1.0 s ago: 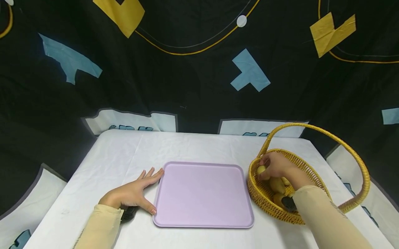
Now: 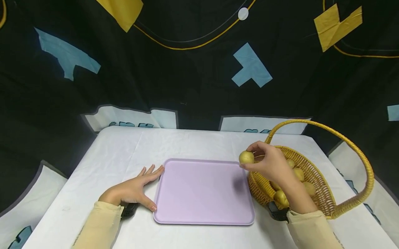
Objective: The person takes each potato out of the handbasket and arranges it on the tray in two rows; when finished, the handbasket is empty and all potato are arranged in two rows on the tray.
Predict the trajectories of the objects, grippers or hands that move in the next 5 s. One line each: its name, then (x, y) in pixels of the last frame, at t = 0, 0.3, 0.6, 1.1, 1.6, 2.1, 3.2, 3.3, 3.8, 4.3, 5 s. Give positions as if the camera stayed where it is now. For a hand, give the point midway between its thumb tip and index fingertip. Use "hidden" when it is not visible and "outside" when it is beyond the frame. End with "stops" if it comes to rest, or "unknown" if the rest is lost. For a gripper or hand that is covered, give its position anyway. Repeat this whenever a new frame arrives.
small yellow-green potato: (246, 158) (223, 164) (208, 168) (195, 170) (181, 171) stops
right hand: (239, 159) (215, 165) (201, 169) (188, 171) (173, 172) (170, 171) (186, 171) (188, 172) (200, 175) (227, 173) (257, 169)

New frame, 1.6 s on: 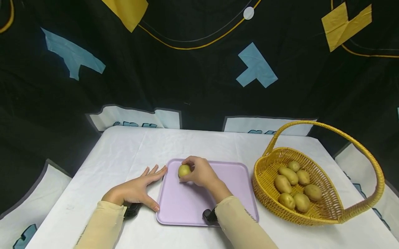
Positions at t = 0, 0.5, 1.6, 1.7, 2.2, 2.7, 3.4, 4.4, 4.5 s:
right hand: (177, 172) (173, 171) (189, 172) (191, 173) (204, 176) (231, 175) (262, 171) (270, 184) (270, 185)

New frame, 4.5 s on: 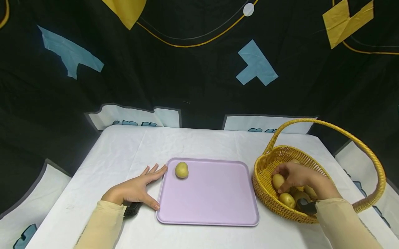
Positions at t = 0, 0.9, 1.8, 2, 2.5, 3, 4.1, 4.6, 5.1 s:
oval tan potato: (279, 182) (280, 176) (260, 170) (250, 168) (228, 170) (216, 172) (202, 171) stops
right hand: (270, 183) (270, 175) (249, 168) (240, 167) (220, 168) (208, 171) (195, 168) stops

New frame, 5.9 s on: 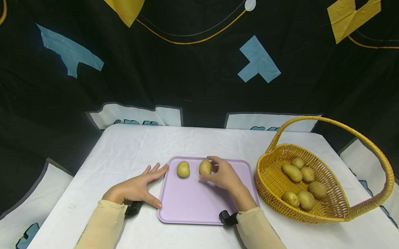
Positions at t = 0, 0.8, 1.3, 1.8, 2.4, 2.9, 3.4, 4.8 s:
round yellow potato: (291, 199) (291, 199) (291, 199) hidden hidden hidden hidden (279, 194)
right hand: (199, 167) (211, 169) (226, 163) (250, 160) (266, 175) (272, 182) (274, 188) (269, 191)

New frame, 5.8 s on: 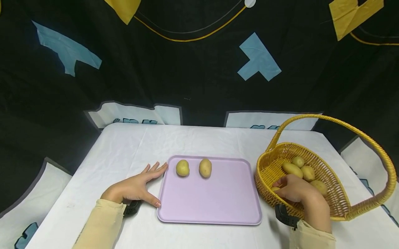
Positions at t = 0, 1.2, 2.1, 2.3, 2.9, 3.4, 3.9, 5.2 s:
round yellow potato: (278, 191) (277, 181) (261, 156) (254, 156) (237, 160) (229, 165) (223, 171) (221, 171)
right hand: (267, 189) (268, 178) (255, 154) (248, 154) (232, 158) (223, 163) (219, 168) (226, 165)

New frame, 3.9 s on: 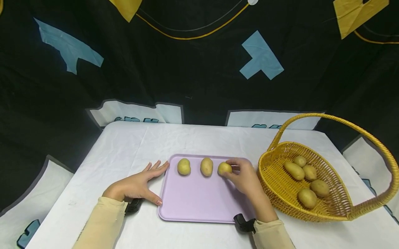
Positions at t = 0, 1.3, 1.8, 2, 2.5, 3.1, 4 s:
right hand: (221, 167) (227, 164) (238, 162) (243, 162) (252, 164) (274, 174) unknown

